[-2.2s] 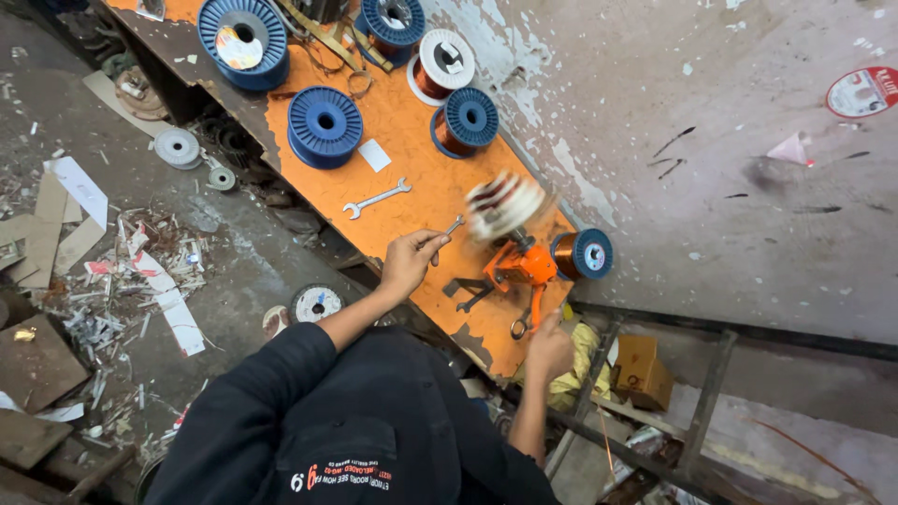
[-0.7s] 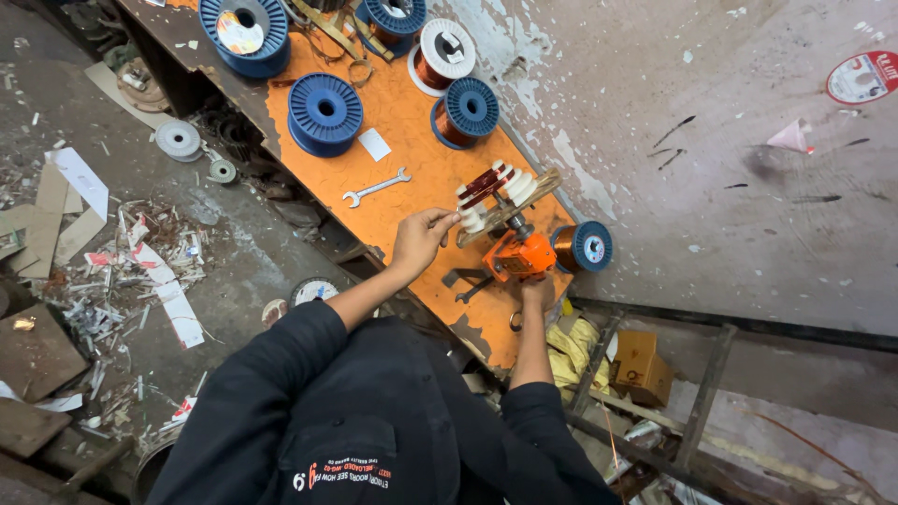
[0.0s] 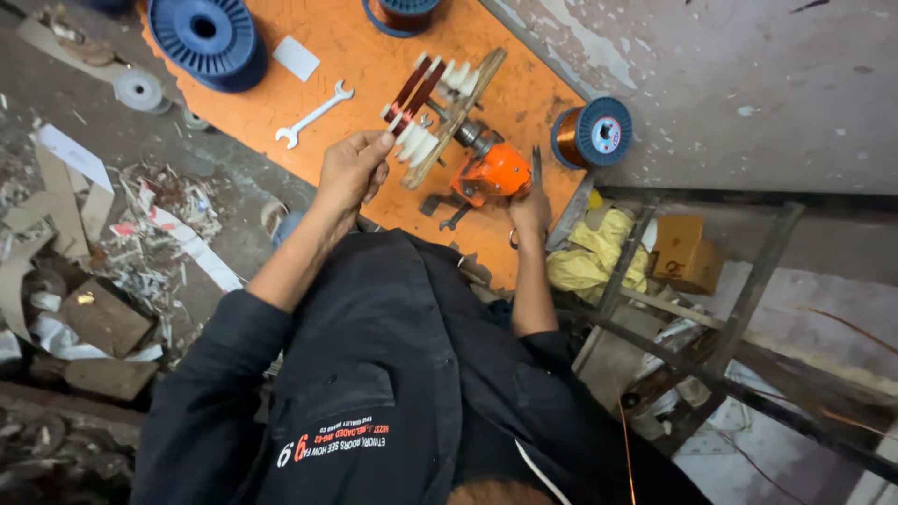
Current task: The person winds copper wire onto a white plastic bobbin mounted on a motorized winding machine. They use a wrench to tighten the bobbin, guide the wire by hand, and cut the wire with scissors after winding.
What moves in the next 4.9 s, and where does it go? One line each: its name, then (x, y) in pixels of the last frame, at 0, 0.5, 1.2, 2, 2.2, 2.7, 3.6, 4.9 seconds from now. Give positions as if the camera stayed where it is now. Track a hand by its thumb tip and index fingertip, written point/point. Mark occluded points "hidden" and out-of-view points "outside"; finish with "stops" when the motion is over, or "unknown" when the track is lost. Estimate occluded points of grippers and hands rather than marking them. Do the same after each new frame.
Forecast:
white stepped bobbin on wooden base with copper coil: (438, 112) (458, 120) (460, 127) (430, 147) (424, 148) (452, 137) (470, 118) (480, 113)
orange winder crank handle: (516, 194) (515, 203) (512, 219) stops
left hand: (386, 140)/(395, 148) (407, 154)/(410, 154) (422, 185)/(425, 170) (424, 183)/(427, 172) (411, 175)/(408, 157) (454, 162)/(450, 150) (458, 146)/(475, 132) (452, 145)/(446, 106)
right hand: (512, 190)/(520, 188) (630, 212)/(636, 185) (508, 158)/(500, 140) (470, 140)/(449, 129) (475, 140)/(452, 132) (470, 138)/(458, 127) (450, 145)/(457, 141) (583, 198)/(591, 191)

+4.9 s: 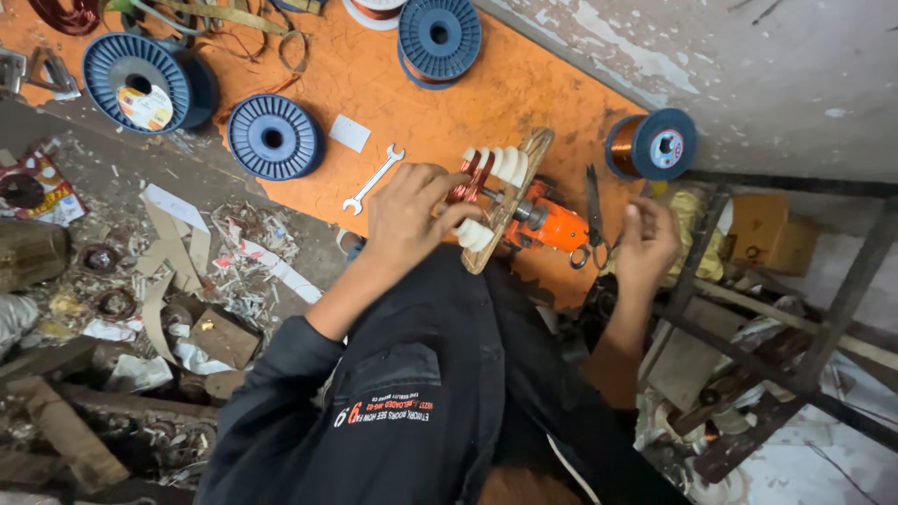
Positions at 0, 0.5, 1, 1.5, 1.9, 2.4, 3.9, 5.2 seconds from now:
white stepped bobbin on wooden base with copper coil: (494, 196) (511, 195) (486, 218) (468, 237) (466, 237) (447, 276) (480, 241) (478, 212)
orange winder crank handle: (554, 242) (554, 242) (554, 242) (554, 242) (554, 242) hidden (570, 234) (604, 186)
large metal scissors: (593, 224) (598, 222) (645, 253) (536, 251) (534, 248) (664, 217) (579, 258) (579, 258)
left hand: (475, 213)/(463, 178) (480, 204)/(486, 186) (478, 203)/(483, 191) (478, 207)/(478, 196) (478, 210)/(476, 196) outside/(562, 502) (440, 288)/(441, 272) (424, 275)/(427, 269)
right hand: (630, 211)/(638, 203) (584, 253)/(603, 233) (626, 271)/(659, 238) (559, 289)/(565, 235) (591, 280)/(565, 233) (638, 247)/(683, 214) (553, 244)/(574, 234) (582, 192)/(593, 187)

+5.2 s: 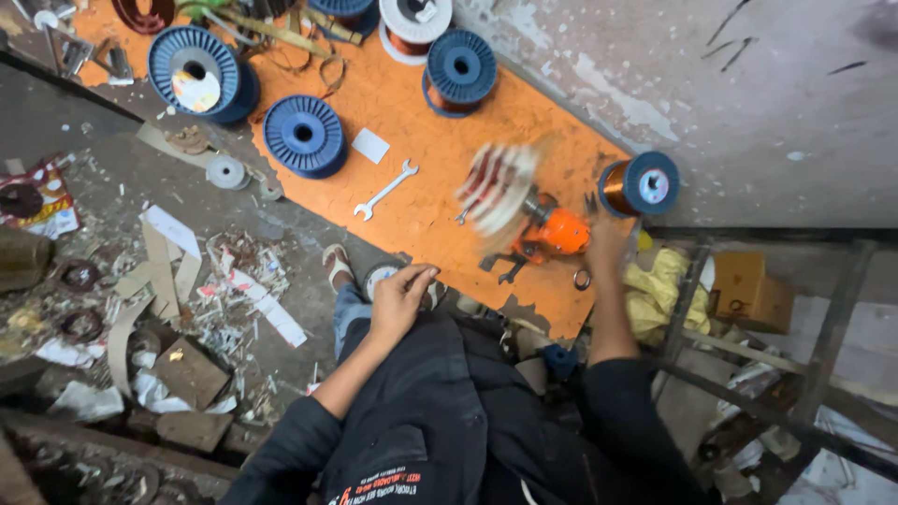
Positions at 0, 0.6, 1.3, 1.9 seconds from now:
white stepped bobbin on wooden base with copper coil: (501, 189) (494, 208) (488, 214) (500, 197)
orange winder crank handle: (595, 231) (612, 249) (584, 289) (562, 265)
right hand: (577, 230)/(587, 228) (626, 250)/(640, 244) (589, 311)/(598, 300) (550, 268)/(561, 271)

